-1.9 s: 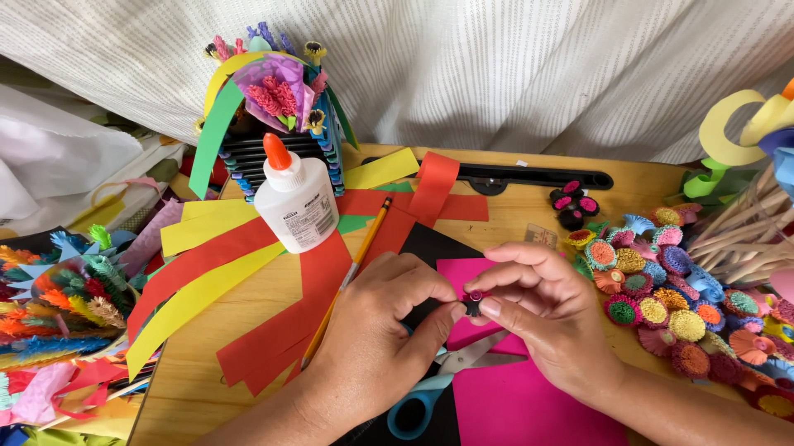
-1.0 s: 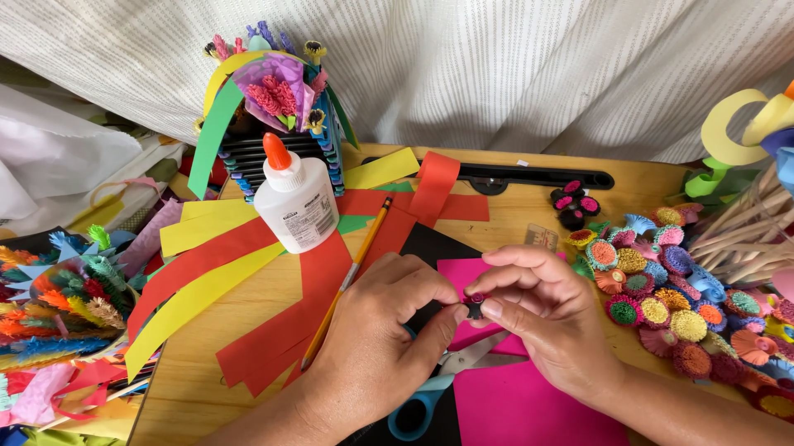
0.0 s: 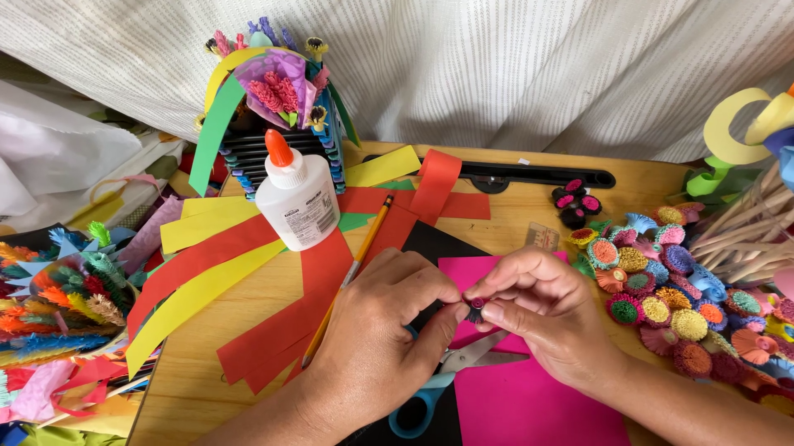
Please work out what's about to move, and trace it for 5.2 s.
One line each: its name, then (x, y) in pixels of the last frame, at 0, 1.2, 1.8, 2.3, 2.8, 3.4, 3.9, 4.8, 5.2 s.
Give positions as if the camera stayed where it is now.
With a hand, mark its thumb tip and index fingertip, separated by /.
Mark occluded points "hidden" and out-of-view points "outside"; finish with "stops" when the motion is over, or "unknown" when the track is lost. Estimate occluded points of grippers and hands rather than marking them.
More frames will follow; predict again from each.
black and pink fringed paper flower roll: (475, 311) (487, 348) (485, 349) (472, 308) (462, 296) (465, 299) stops
left hand: (460, 305)/(456, 302) (478, 339)/(492, 330) (479, 338)/(492, 329) (465, 304)/(451, 298) (454, 293)/(448, 281) (460, 292)/(447, 291) (472, 303)/(437, 303) (461, 328)/(440, 318) (460, 320)/(463, 300)
right hand: (488, 309)/(489, 288) (491, 341)/(452, 248) (487, 340)/(469, 289) (485, 306)/(475, 300) (480, 310)/(461, 288) (483, 306)/(470, 288) (481, 308)/(473, 289) (486, 296)/(483, 282) (488, 292)/(485, 281)

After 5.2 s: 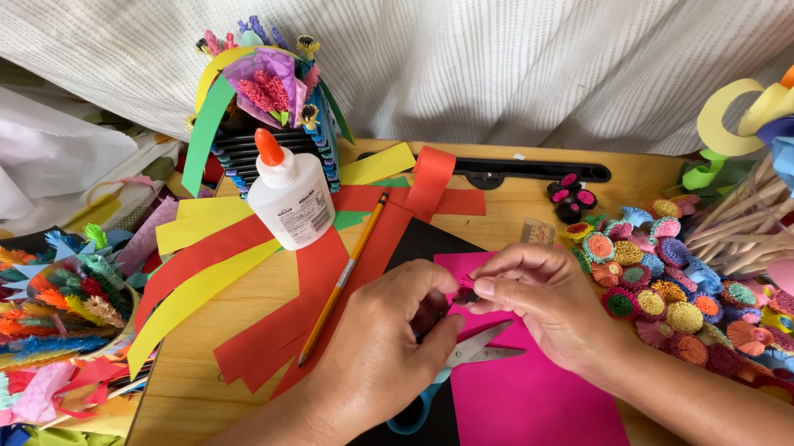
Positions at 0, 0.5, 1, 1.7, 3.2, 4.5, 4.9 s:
black and pink fringed paper flower roll: (465, 296) (463, 298) (464, 303) stops
left hand: (454, 317)/(457, 298) (453, 304)/(452, 304) (455, 307)/(454, 304) (452, 306)/(448, 312) (446, 301)/(447, 310) (437, 301)/(443, 303) (444, 298)/(445, 304)
right hand: (483, 289)/(480, 278) (473, 298)/(473, 286) (472, 302)/(472, 294) (473, 324)/(467, 302) (470, 328)/(463, 308) (474, 318)/(461, 299) (472, 318)/(465, 303)

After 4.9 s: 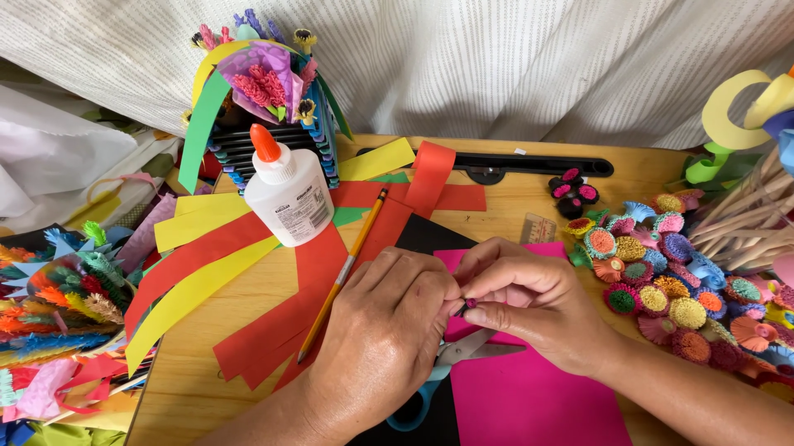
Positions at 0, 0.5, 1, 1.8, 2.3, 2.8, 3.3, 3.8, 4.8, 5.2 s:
black and pink fringed paper flower roll: (466, 306) (467, 301) (468, 315) (460, 287) (465, 297) (467, 293) (470, 305) (472, 316) (453, 283) (460, 292)
left hand: (444, 297)/(445, 302) (459, 295)/(447, 286) (454, 299)/(481, 290) (452, 288)/(449, 283) (478, 303)/(461, 292) (461, 297)/(451, 299) (462, 301)/(451, 303) (465, 306)/(468, 297) (450, 284)/(440, 276) (469, 300)/(452, 286)
right hand: (473, 316)/(465, 301) (475, 310)/(456, 292) (472, 309)/(453, 230) (479, 296)/(462, 273) (478, 300)/(470, 284) (481, 294)/(474, 277) (477, 306)/(470, 288) (482, 312)/(463, 269) (488, 289)/(458, 269) (475, 301)/(466, 278)

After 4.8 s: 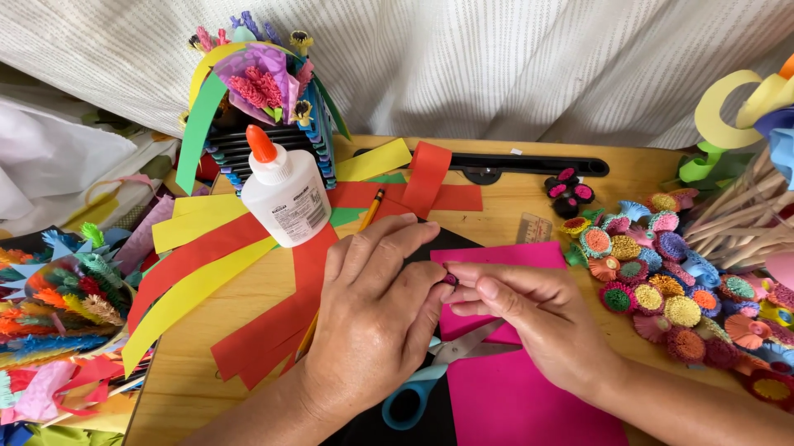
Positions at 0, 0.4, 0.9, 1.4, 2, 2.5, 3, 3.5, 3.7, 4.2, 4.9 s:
black and pink fringed paper flower roll: (450, 281) (457, 291) (462, 282) (460, 292) (462, 304) (464, 312) (474, 323) (449, 276) (456, 285) stops
left hand: (447, 282)/(438, 274) (466, 298)/(449, 285) (448, 294)/(433, 293) (454, 297)/(448, 290) (446, 297)/(441, 303) (455, 302)/(444, 304) (458, 315)/(470, 311) (440, 275)/(438, 269) (446, 284)/(441, 280) (454, 298)/(449, 295) (447, 303)/(446, 295)
right hand: (485, 288)/(456, 268) (473, 300)/(464, 277) (478, 280)/(467, 264) (475, 290)/(463, 272) (475, 301)/(465, 286) (476, 306)/(464, 298) (484, 309)/(445, 233) (487, 279)/(457, 266) (485, 283)/(460, 274) (477, 285)/(469, 272) (476, 286)/(469, 270)

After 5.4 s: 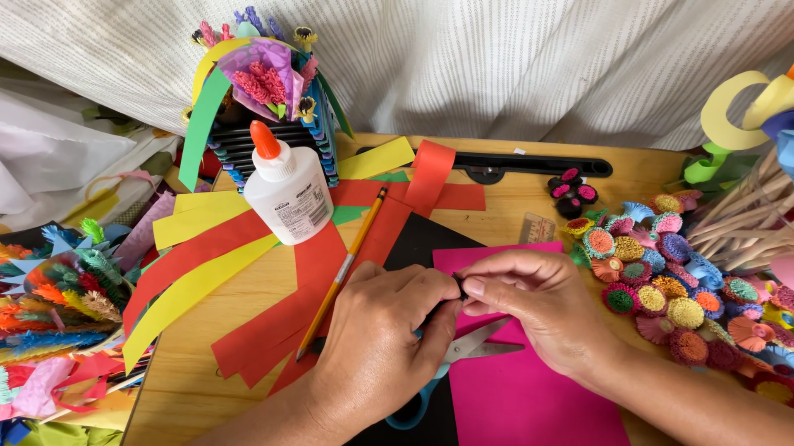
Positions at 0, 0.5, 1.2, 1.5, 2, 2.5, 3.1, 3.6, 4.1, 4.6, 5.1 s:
black and pink fringed paper flower roll: (460, 287) (461, 299) (466, 306) (469, 303) (457, 289) (454, 288) (458, 296) (460, 291) (460, 298) (461, 308) (465, 304)
left hand: (451, 300)/(455, 298) (454, 304)/(448, 304) (456, 301)/(450, 301) (458, 297)/(472, 274) (444, 283)/(456, 272) (443, 283)/(445, 274) (467, 301)/(452, 293) (458, 300)/(452, 294) (445, 300)/(446, 302) stops
right hand: (473, 287)/(466, 274) (469, 298)/(464, 284) (472, 297)/(459, 288) (478, 301)/(464, 286) (476, 288)/(466, 271) (479, 295)/(459, 275) (473, 303)/(468, 290) (478, 292)/(472, 283) (476, 296)/(469, 284) (471, 304)/(464, 292) (480, 303)/(466, 289)

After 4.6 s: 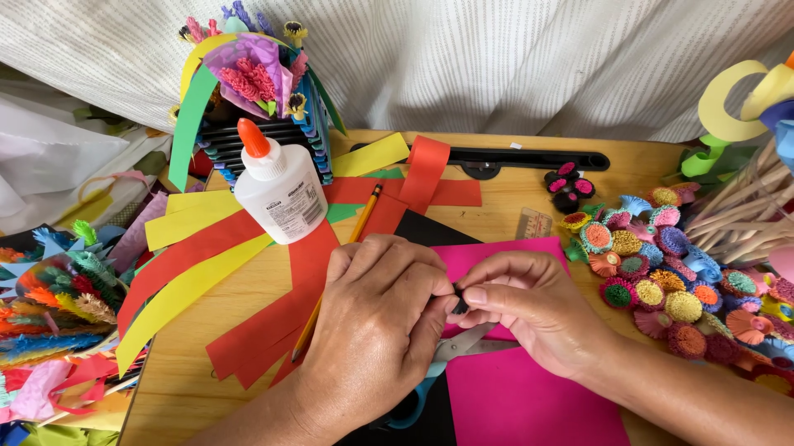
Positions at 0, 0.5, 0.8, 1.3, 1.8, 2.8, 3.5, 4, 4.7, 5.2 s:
black and pink fringed paper flower roll: (459, 301) (463, 297) (467, 306) (448, 273) (449, 279) (460, 290) (458, 302) (465, 307) (444, 277) (456, 289)
left hand: (450, 293)/(443, 297) (447, 289)/(442, 291) (452, 295)/(481, 284) (446, 273)/(439, 265) (457, 282)/(440, 274) (449, 295)/(439, 294) (448, 292)/(438, 292) (439, 299)/(479, 281) (447, 279)/(434, 272) (464, 299)/(451, 278)
right hand: (470, 297)/(462, 285) (478, 296)/(464, 283) (475, 299)/(451, 264) (480, 279)/(453, 246) (480, 290)/(454, 271) (472, 287)/(465, 274) (466, 295)/(457, 286) (472, 296)/(449, 256) (477, 282)/(447, 262) (471, 286)/(463, 273)

